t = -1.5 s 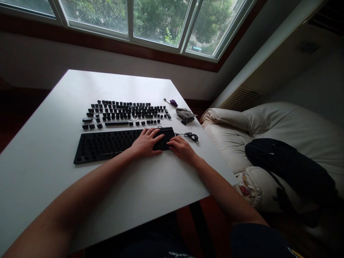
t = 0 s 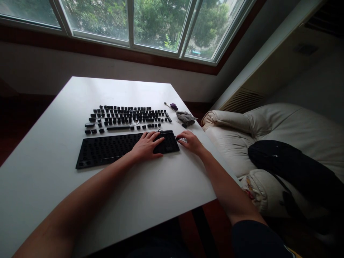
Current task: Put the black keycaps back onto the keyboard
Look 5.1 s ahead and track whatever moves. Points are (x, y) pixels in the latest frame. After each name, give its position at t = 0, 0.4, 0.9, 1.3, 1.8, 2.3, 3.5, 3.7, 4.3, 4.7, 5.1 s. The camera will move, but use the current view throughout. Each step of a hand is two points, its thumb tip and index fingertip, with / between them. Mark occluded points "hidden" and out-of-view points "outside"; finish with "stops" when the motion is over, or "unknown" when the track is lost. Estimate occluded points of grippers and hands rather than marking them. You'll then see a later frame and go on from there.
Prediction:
black keycap: (178, 138) (174, 146) (173, 147) (173, 148) hidden hidden hidden hidden hidden hidden hidden
right hand: (178, 141)/(177, 139) (177, 148)/(175, 147) (176, 149)/(174, 147) (176, 149)/(173, 149) (177, 147)/(176, 145) (182, 141)/(181, 141) (183, 140)/(182, 140) (188, 136)/(187, 136) (187, 136)/(186, 136) (187, 136)/(186, 136) (181, 137)/(180, 137)

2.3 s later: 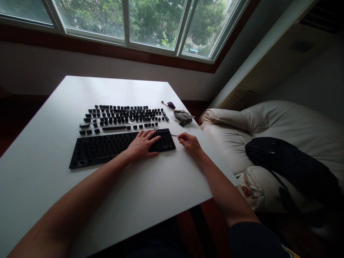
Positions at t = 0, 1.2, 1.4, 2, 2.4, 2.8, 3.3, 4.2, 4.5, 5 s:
black keycap: (156, 124) (156, 124) (156, 124) (156, 124) (156, 124) (156, 124) (156, 124) (160, 135) (157, 146) (157, 146)
right hand: (179, 140)/(178, 139) (180, 139)/(179, 138) (185, 134)/(184, 134) (184, 135)/(183, 135) (184, 135)/(183, 135) (178, 136)/(177, 136) (161, 125)/(158, 122) (161, 138)/(159, 136) (160, 148)/(157, 147) (159, 148)/(156, 145)

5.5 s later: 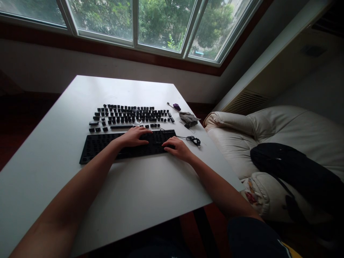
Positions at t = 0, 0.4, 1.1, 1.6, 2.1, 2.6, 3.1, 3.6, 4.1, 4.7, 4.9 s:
black keycap: (159, 125) (159, 125) (159, 125) (159, 125) (158, 124) (160, 123) (158, 132) (159, 148) stops
right hand: (165, 148)/(162, 147) (165, 149)/(162, 147) (165, 150)/(162, 149) (163, 128)/(161, 128) (161, 124)/(159, 123) (160, 124)/(161, 123) (160, 133)/(157, 131) (162, 150)/(160, 148) stops

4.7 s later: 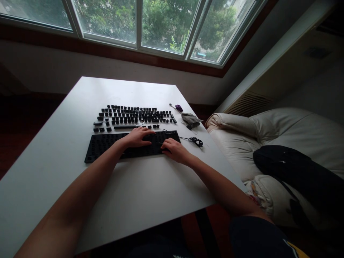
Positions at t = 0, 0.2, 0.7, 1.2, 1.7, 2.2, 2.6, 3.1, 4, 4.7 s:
black keycap: (157, 126) (157, 126) (157, 126) (158, 127) (160, 148) (159, 148) (159, 149) (159, 148) (158, 148) hidden
left hand: (151, 143)/(155, 134) (151, 143)/(155, 134) (148, 143)/(153, 133) (118, 140)/(123, 136) (116, 140)/(120, 137) stops
right hand: (164, 151)/(162, 151) (164, 151)/(161, 149) (159, 128)/(159, 125) (160, 129)/(160, 128) (162, 151)/(160, 149) (161, 151)/(159, 150) (160, 152)/(160, 150) (160, 151)/(159, 149) (159, 151)/(159, 149) (160, 128)/(158, 127)

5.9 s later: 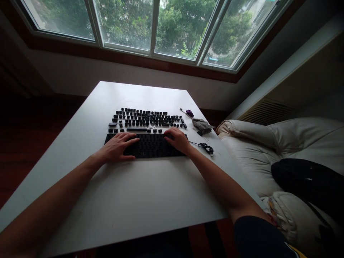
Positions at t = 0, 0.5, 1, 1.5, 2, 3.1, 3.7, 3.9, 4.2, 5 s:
black keycap: (164, 136) (165, 150) (164, 149) (164, 149) (163, 150) hidden hidden hidden hidden hidden
black keycap: (160, 131) (160, 131) (160, 131) (160, 131) (160, 131) (160, 131) (160, 130) (159, 129) (157, 143) (159, 150)
right hand: (166, 137)/(165, 135) (166, 152)/(164, 150) (166, 151)/(164, 149) (166, 151)/(165, 149) (166, 152)/(164, 150) (167, 140)/(164, 141) (161, 131)/(160, 130) (161, 130)/(159, 129) (159, 145)/(158, 143) (161, 152)/(160, 150)

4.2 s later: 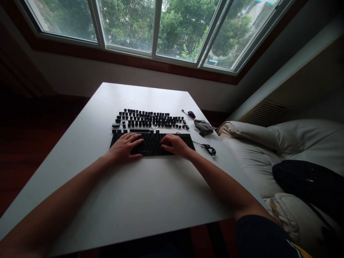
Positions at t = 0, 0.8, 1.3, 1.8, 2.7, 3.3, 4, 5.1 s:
black keycap: (161, 144) (163, 151) (162, 150) hidden hidden hidden hidden hidden
black keycap: (157, 132) (157, 132) (157, 132) (157, 132) (159, 129) (158, 150) (157, 151) hidden
right hand: (163, 146)/(162, 144) (165, 152)/(164, 151) (164, 150)/(164, 150) (159, 132)/(157, 130) (160, 131)/(158, 130) (160, 152)/(158, 150) (159, 153)/(158, 152) (152, 131)/(151, 131)

